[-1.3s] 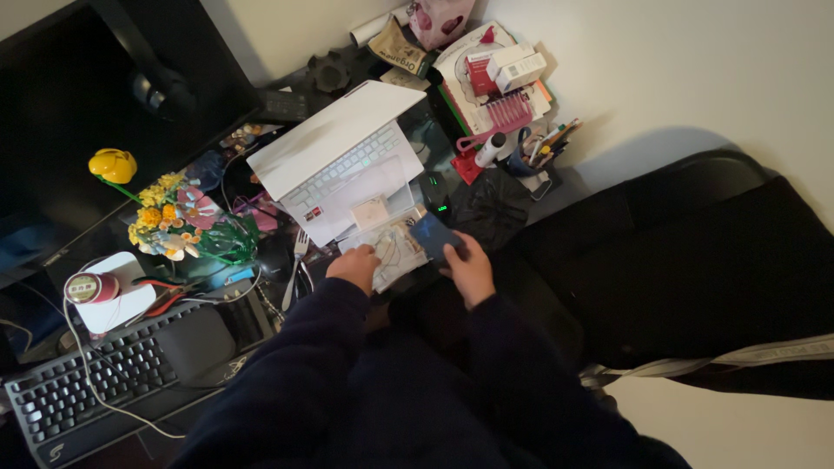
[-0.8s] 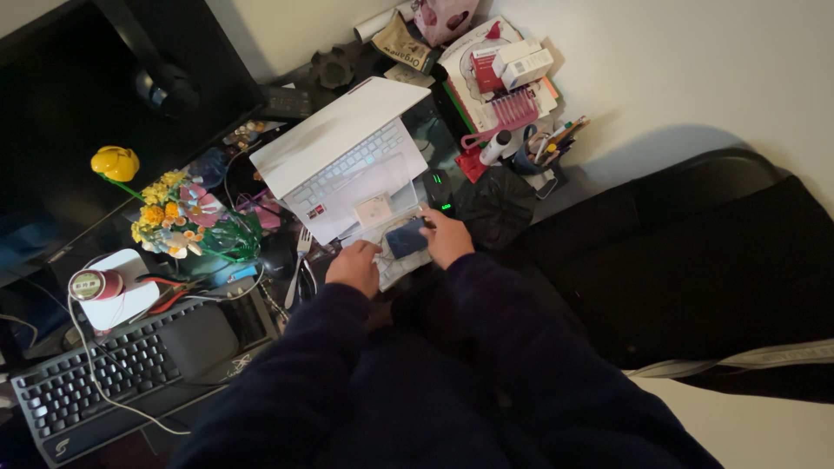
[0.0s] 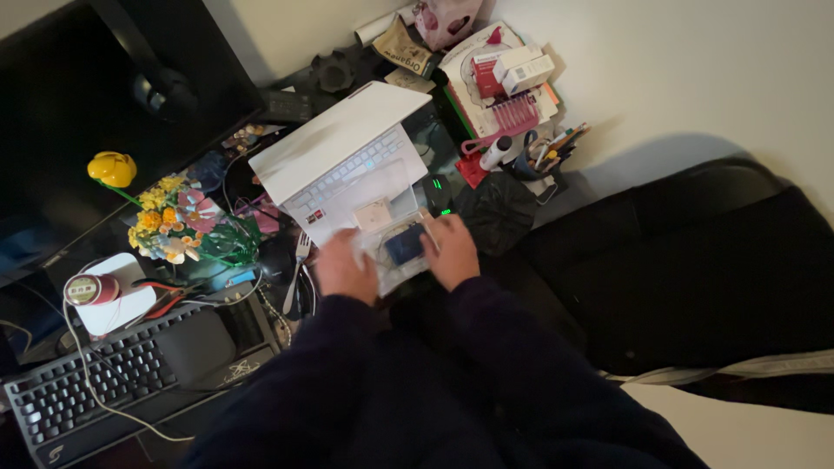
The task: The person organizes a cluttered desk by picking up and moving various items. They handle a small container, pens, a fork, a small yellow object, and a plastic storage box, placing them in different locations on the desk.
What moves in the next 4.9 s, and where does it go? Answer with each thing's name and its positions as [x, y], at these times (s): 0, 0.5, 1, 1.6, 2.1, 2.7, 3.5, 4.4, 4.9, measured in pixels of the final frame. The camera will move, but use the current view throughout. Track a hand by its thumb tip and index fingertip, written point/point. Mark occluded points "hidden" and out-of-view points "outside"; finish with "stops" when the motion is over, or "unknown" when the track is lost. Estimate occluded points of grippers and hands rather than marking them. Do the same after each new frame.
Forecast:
clear plastic storage box with lid: [397, 251] [392, 254] [410, 250] [410, 251] [405, 249] [405, 250] [409, 245] [421, 236] [421, 236]
crumpled black bag: [498, 211] [498, 211] [498, 211] [498, 211] [498, 211] [498, 211] [498, 211] [505, 190] [520, 211]
left hand: [363, 256]/[357, 235] [309, 220]/[329, 213] [413, 282]/[392, 235] [412, 288]/[413, 243] [408, 286]/[411, 245] [407, 296]/[389, 237] [409, 285]/[381, 232] [401, 270]/[375, 233] [395, 270]/[369, 236]
right hand: [427, 240]/[429, 226] [471, 188]/[448, 178] [426, 271]/[422, 222] [439, 276]/[407, 223] [436, 270]/[401, 221] [433, 271]/[412, 218] [437, 247]/[449, 226] [475, 215]/[542, 187] [507, 233]/[554, 216]

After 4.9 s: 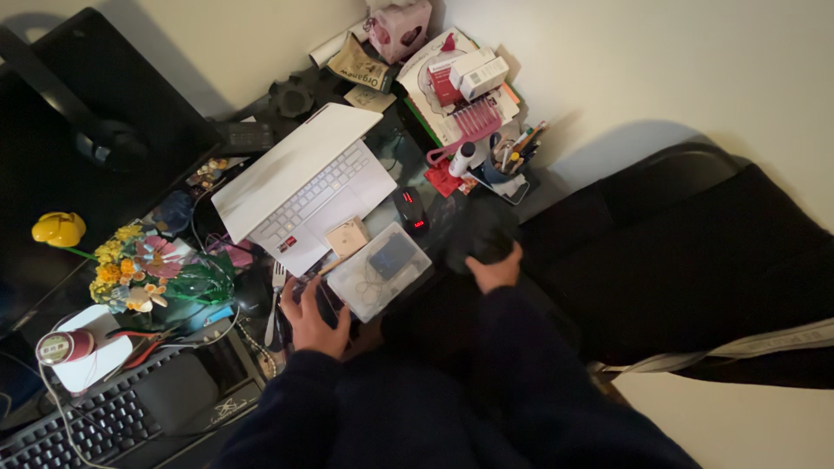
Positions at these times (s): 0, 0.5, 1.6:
crumpled black bag: [482, 234] [532, 284] [512, 254]
left hand: [346, 309]/[316, 277] [364, 288]/[320, 266] [368, 281]/[327, 256]
right hand: [469, 259]/[516, 238] [517, 310]/[563, 294] [483, 278]/[528, 260]

